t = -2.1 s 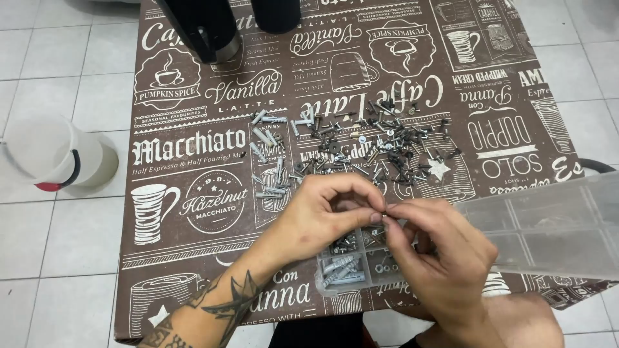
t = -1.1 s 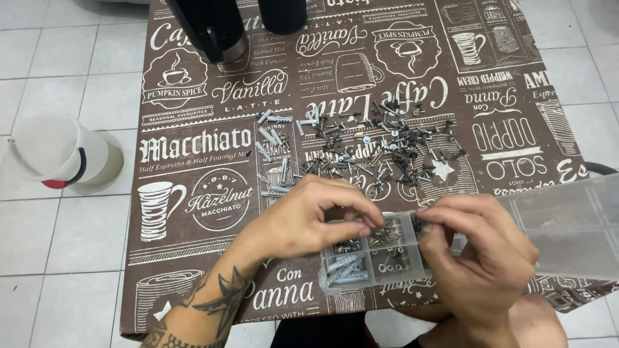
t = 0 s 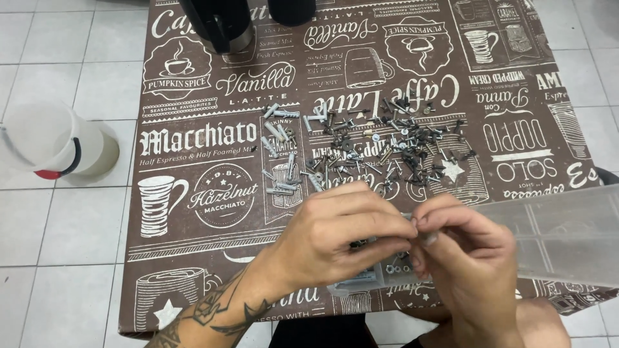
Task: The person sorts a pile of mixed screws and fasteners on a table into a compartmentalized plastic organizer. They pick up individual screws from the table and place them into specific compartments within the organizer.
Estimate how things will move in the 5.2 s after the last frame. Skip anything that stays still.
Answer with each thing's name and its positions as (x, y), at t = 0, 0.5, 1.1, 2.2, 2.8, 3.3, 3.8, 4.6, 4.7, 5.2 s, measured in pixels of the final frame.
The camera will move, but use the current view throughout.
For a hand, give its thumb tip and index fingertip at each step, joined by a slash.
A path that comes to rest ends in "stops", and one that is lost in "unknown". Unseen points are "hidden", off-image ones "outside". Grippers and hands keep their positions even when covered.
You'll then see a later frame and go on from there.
small dark screw: hidden hidden hidden hidden hidden (406, 239) (375, 217) (367, 227) hidden hidden
left hand: (409, 248)/(414, 231) (368, 250)/(366, 248) (345, 168)/(345, 157) (333, 177)/(334, 172) (403, 245)/(405, 228) (403, 246)/(414, 231) (369, 220)/(373, 212) (369, 245)/(359, 228) (362, 196)/(355, 198) (261, 109)/(276, 102)
right hand: (422, 234)/(421, 230) (458, 218)/(461, 204) (459, 218)/(466, 198) (412, 225)/(407, 210) (399, 219)/(393, 206) (393, 229)/(395, 230) (397, 229)/(405, 231) (456, 234)/(460, 285) (467, 233)/(471, 288) (479, 237)/(461, 289)

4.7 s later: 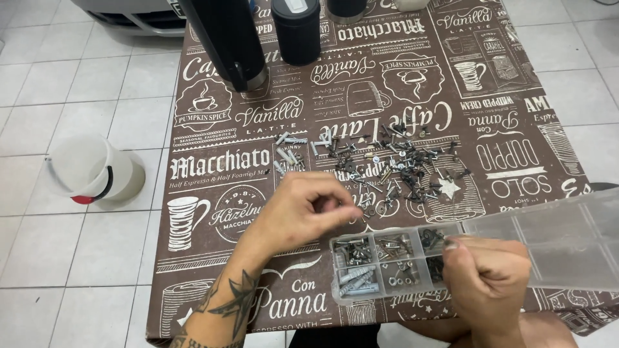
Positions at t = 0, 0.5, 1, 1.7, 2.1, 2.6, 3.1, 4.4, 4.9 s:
short gray screw: hidden hidden hidden (385, 233) (388, 242) (386, 238) (355, 250) hidden hidden
left hand: (360, 213)/(355, 215) (272, 140)/(285, 134) (314, 185)/(319, 178) (380, 232)/(385, 225) (382, 243)/(387, 236) (377, 239)/(383, 235) (355, 246)/(353, 247) (315, 188)/(334, 178) (335, 178)/(336, 172)
right hand: (454, 245)/(461, 296) (463, 247)/(453, 297) (429, 246)/(430, 280) (387, 243)/(395, 235) (396, 245)/(400, 234) (393, 244)/(393, 233) (416, 240)/(425, 222) (420, 245)/(422, 244) (405, 236)/(409, 231)

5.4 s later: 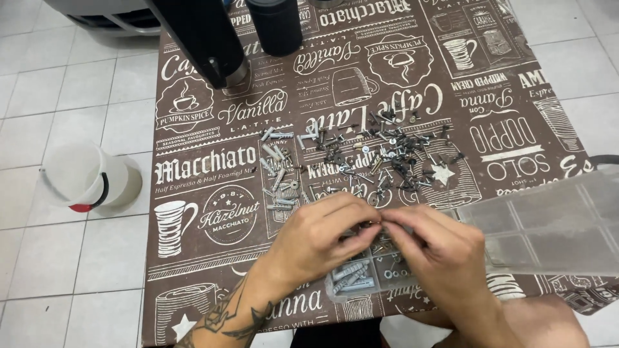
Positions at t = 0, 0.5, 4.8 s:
small brassy screw: (373, 223) (381, 234) hidden
left hand: (379, 232)/(379, 221) (389, 247)/(384, 229) (332, 185)/(331, 176)
right hand: (384, 225)/(384, 213) (386, 230)/(385, 220) (340, 288)/(346, 309)

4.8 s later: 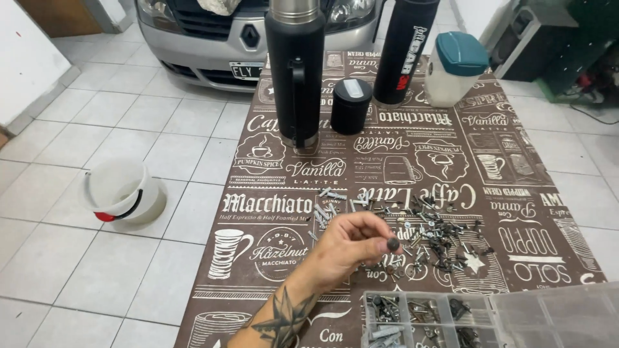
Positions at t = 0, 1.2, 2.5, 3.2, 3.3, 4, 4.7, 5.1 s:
dark wide-headed screw: (393, 245) (400, 304) hidden hidden hidden hidden hidden hidden
thin small screw: hidden hidden hidden (375, 228) (386, 240) (395, 303) hidden hidden
left hand: (389, 244)/(390, 237) (322, 190)/(325, 206) (336, 234)/(333, 237) (370, 234)/(376, 228) (382, 243)/(386, 240) (392, 307)/(388, 302) (376, 252)/(375, 241) (386, 253)/(388, 245)
right hand: (393, 331)/outside (400, 320)/(398, 299) (402, 309)/(399, 288) (403, 299)/(399, 279) (404, 292)/(401, 274) (434, 278)/(435, 257) (449, 269)/(446, 249) (430, 274)/(429, 252)

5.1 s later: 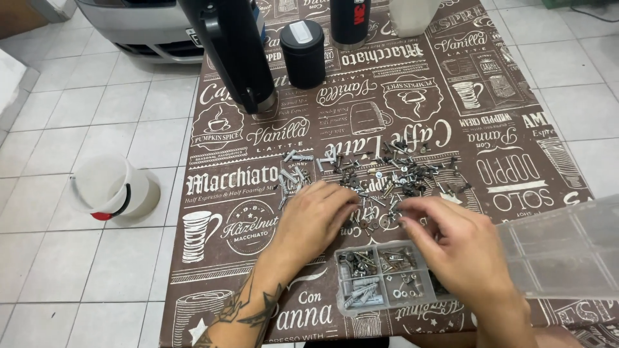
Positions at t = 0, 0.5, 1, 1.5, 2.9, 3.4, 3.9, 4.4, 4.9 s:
short silver screw: hidden hidden hidden hidden hidden hidden (374, 222) (380, 239) (375, 245)
left hand: (357, 212)/(359, 203) (378, 238)/(380, 224) (376, 237)/(384, 222) (370, 229)/(379, 222) (338, 195)/(349, 184) (348, 197)/(360, 187) (368, 220)/(369, 215) (375, 241)/(380, 233) (366, 253)/(369, 251)
right hand: (402, 226)/(400, 204) (383, 233)/(378, 218) (387, 232)/(383, 222) (448, 243)/(456, 239) (422, 250)/(420, 221) (419, 249)/(416, 219) (397, 250)/(395, 228) (381, 247)/(383, 233) (385, 251)/(387, 231)

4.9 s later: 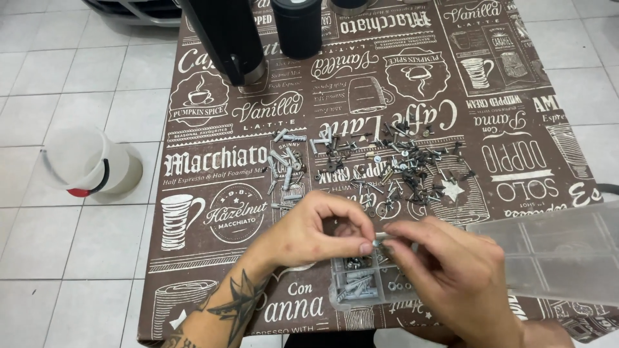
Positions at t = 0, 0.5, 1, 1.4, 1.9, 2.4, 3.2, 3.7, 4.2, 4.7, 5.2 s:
shiny silver screw: hidden hidden hidden hidden (394, 217) (388, 231) (368, 245) hidden hidden hidden hidden
left hand: (367, 250)/(370, 248) (349, 199)/(361, 189) (339, 190)/(367, 176) (369, 196)/(371, 188) (382, 211)/(391, 214) (384, 234)/(392, 207) (317, 154)/(317, 147) (331, 192)/(349, 178) (341, 192)/(339, 184) (386, 230)/(391, 221) (383, 228)/(393, 219)
right hand: (387, 248)/(391, 227) (452, 224)/(460, 207) (451, 233)/(456, 212) (443, 231)/(447, 210) (403, 236)/(405, 213) (393, 239)/(394, 222) (369, 254)/(366, 239) (399, 236)/(393, 217) (402, 232)/(398, 216) (397, 233)/(391, 214) (397, 227)/(392, 213)

